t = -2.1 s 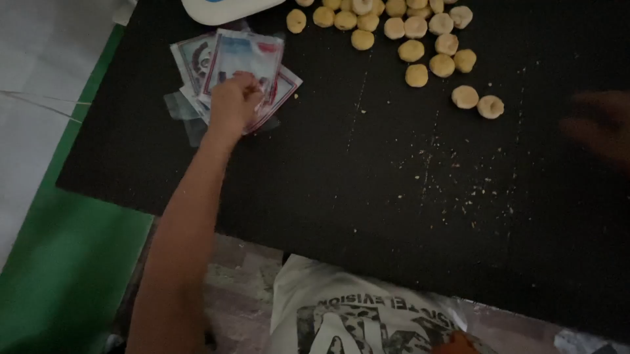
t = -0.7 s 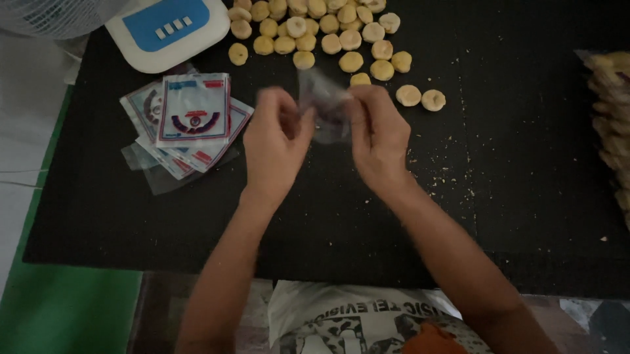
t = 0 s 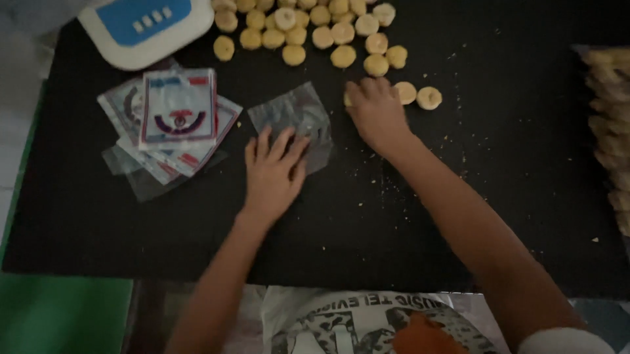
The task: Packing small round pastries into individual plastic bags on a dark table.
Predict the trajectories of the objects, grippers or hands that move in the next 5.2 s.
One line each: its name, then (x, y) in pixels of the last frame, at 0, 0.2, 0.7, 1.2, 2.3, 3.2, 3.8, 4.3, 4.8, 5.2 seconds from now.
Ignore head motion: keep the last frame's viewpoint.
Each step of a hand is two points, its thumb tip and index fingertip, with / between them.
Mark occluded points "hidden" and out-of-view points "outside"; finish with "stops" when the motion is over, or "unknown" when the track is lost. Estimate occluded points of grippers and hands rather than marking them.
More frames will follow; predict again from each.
clear printed plastic bag: (292, 128) (294, 129) (309, 125) (314, 126) (312, 129) (308, 129) (309, 128) (317, 135) stops
round yellow pastry: (352, 97) (350, 139) (333, 158) hidden hidden hidden hidden hidden (297, 145) (295, 129)
round pale pastry: (405, 92) (405, 92) (405, 92) (404, 92) hidden hidden hidden hidden (317, 136) (309, 112)
round pale pastry: (429, 97) (429, 97) (429, 97) hidden (363, 163) (347, 153) (348, 145) (331, 145) (338, 139) (332, 112)
left hand: (301, 160)/(307, 139) (301, 152)/(299, 137) (324, 154)/(318, 125) (321, 156)/(336, 132) (343, 146)/(340, 122) (340, 151)/(348, 129) (352, 153)/(352, 126) (324, 165)/(320, 134) (298, 157)/(294, 151) (285, 149)/(289, 135)
right hand: (351, 108)/(350, 84) (343, 150)/(356, 128) (330, 166)/(328, 141) (403, 91)/(408, 90) (358, 169)/(369, 151) (339, 167)/(352, 145) (354, 150)/(359, 151) (347, 161)/(350, 142) (342, 152)/(344, 148) (346, 146)/(343, 123)

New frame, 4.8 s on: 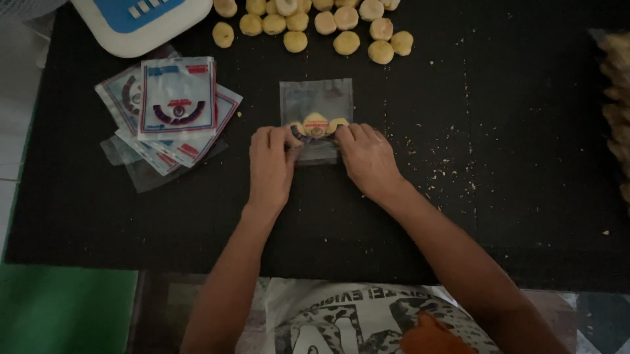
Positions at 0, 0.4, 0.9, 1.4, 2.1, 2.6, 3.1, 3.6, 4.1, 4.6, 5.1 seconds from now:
clear printed plastic bag: (316, 122) (313, 122) (299, 117) (307, 122) (285, 117) (288, 117) (282, 123) (292, 127) (304, 133) stops
round yellow pastry: (294, 133) (293, 116) (280, 109) (281, 107) (256, 107) (258, 109) (251, 121) (262, 130) (272, 135) stops
round pale pastry: (315, 124) (306, 98) (304, 100) (302, 101) (274, 97) (277, 96) (267, 106) (277, 115) (288, 119) stops
round pale pastry: (338, 127) (331, 98) (328, 100) (325, 102) (292, 89) (296, 85) (284, 93) (292, 100) (306, 106) (312, 106) (310, 109)
round yellow pastry: hidden hidden hidden hidden hidden hidden hidden (373, 100) (373, 101) (326, 147) (322, 156)
round yellow pastry: hidden hidden hidden hidden hidden hidden hidden (353, 92) (353, 92) (353, 92) (365, 111)
left hand: (296, 146)/(292, 139) (282, 137)/(287, 123) (278, 138)/(288, 130) (301, 140)/(303, 126) (292, 138)/(291, 118) (297, 132)/(293, 115) (299, 150)/(285, 120) (315, 141)/(310, 119) (325, 153)/(322, 126) (317, 147)/(314, 117) (325, 159)/(327, 134)
right hand: (342, 140)/(343, 136) (346, 134)/(342, 110) (298, 110)/(286, 97) (349, 133)/(343, 123) (306, 120)/(307, 87) (196, 23)/outside (293, 63)/(285, 37) (353, 142)/(363, 129) (369, 111)/(372, 89) (328, 164)/(340, 154) (365, 121)/(362, 99)

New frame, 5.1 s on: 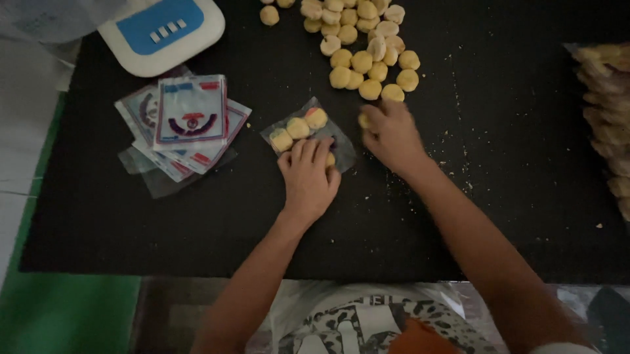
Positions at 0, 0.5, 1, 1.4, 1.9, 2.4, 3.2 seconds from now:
clear printed plastic bag: (308, 141) (306, 141) (303, 139) (304, 138) (308, 137) (312, 137) (372, 167)
round yellow pastry: (281, 140) (278, 139) (278, 141) (279, 136) (285, 126) (288, 129) (346, 169)
round pale pastry: (298, 128) (296, 127) (296, 128) (297, 126) (303, 120) (307, 120) (361, 154)
round pale pastry: (316, 118) (314, 118) (313, 116) (317, 118) (324, 114) (328, 111) (377, 140)
round yellow pastry: (328, 159) (323, 156) (318, 153) (314, 150) (313, 143) (320, 139) (382, 170)
round yellow pastry: (366, 120) (345, 165) (332, 140) (327, 141) (331, 136) (336, 132) (395, 155)
left hand: (331, 163)/(332, 140) (330, 156)/(332, 140) (328, 160)/(337, 150) (321, 166)/(308, 144) (294, 165)/(299, 157) (311, 162)/(306, 155) (370, 203)/(381, 184)
right hand: (367, 129)/(363, 109) (347, 179)/(355, 164) (339, 150)/(346, 148) (338, 153)/(339, 151) (339, 158)/(334, 148) (304, 197)/(307, 163) (398, 194)/(391, 189)

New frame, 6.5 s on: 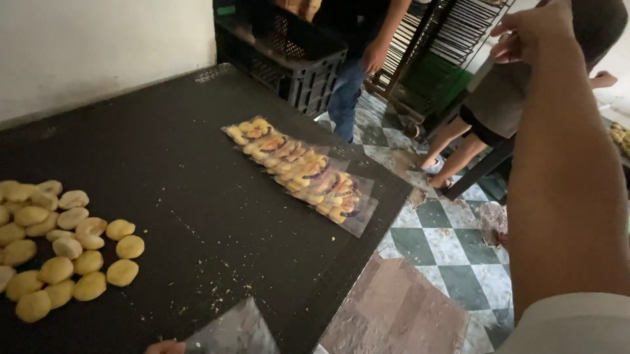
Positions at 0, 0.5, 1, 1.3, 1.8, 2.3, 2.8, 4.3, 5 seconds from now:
round yellow pastry: hidden hidden hidden hidden hidden hidden (96, 309) (145, 301) outside
round yellow pastry: hidden hidden hidden hidden hidden hidden (71, 326) (71, 326) (136, 281)
right hand: (501, 30)/(520, 32) outside/(520, 29) outside (190, 324)/(193, 315) outside (35, 327)/outside outside/(111, 331) (143, 314)/(145, 294) (157, 297)/(126, 290)

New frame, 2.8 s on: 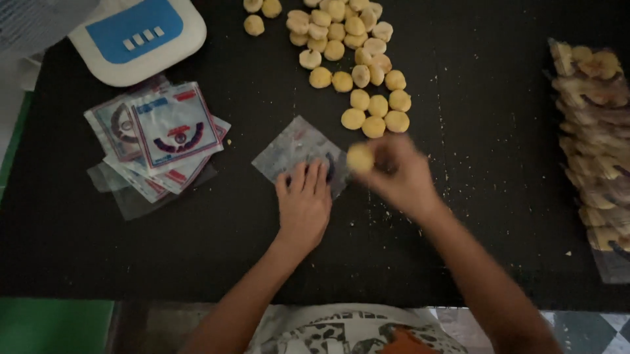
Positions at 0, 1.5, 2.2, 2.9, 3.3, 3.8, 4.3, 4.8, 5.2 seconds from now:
clear printed plastic bag: (301, 160) (313, 162) (308, 162) (310, 158) (293, 152) (281, 142) (283, 142) (281, 131) (281, 130)
round yellow pastry: (360, 158) hidden hidden hidden hidden hidden (259, 130) (250, 120) (252, 120)
round yellow pastry: (373, 127) (390, 148) (334, 190) hidden hidden hidden (281, 125) (271, 111) (271, 108)
round yellow pastry: (378, 105) (378, 105) (378, 105) (362, 189) (334, 173) (316, 144) (294, 100) (238, 15) outside
round yellow pastry: (397, 121) (397, 121) (411, 129) (425, 139) stops
left hand: (328, 181)/(327, 160) (324, 188)/(336, 163) (344, 195)/(339, 167) (338, 182)/(340, 163) (322, 187)/(327, 164) (302, 175)/(312, 156) (272, 175)/(278, 143) (271, 169)/(279, 132) (273, 162)/(280, 132)
right hand: (354, 174)/(367, 150) (385, 157)/(393, 143) (399, 153)/(391, 130) (349, 206)/(357, 183) (335, 180)/(337, 173) (317, 169)/(318, 169) (319, 167)/(306, 136) (262, 15)/outside (268, 19)/outside

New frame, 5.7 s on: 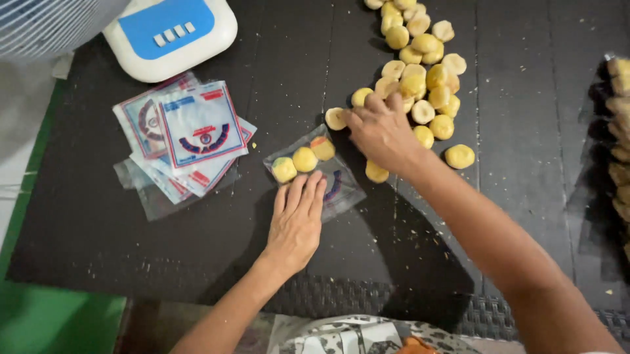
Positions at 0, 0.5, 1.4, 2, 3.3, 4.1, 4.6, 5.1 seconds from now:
clear printed plastic bag: (315, 174) (316, 178) (328, 185) (321, 184) (303, 181) (321, 172) (333, 169) (330, 170)
round yellow pastry: (283, 169) (286, 177) (296, 186) (292, 187) (280, 166) (299, 153) (312, 150) (311, 150)
round yellow pastry: (304, 159) (307, 166) (317, 173) (311, 174) (303, 165) (322, 156) (333, 158) (332, 157)
round yellow pastry: (323, 148) (325, 156) (336, 163) (328, 162) (325, 162) (344, 158) (355, 164) (353, 159)
round pale yellow pastry: (337, 119) (343, 134) hidden hidden (282, 200) hidden hidden (305, 178)
round yellow pastry: (377, 170) (377, 170) (403, 200) (345, 205) (302, 186) (318, 179) (324, 181) (323, 180)
round yellow pastry: hidden hidden (389, 158) (378, 150) (325, 185) (338, 178) (346, 179) hidden
left hand: (313, 207)/(324, 180) (326, 208)/(323, 187) (338, 209)/(345, 184) (353, 209)/(350, 182) (297, 211)/(278, 196) (313, 197)/(317, 174) (313, 205)/(316, 169) (296, 196)/(294, 192)
right hand: (350, 136)/(344, 113) (340, 145)/(354, 135) (397, 213)/(404, 196) (372, 158)/(380, 137) (332, 204)/(331, 204) (341, 202)/(340, 190) (343, 208)/(339, 194) (331, 198)/(332, 184)

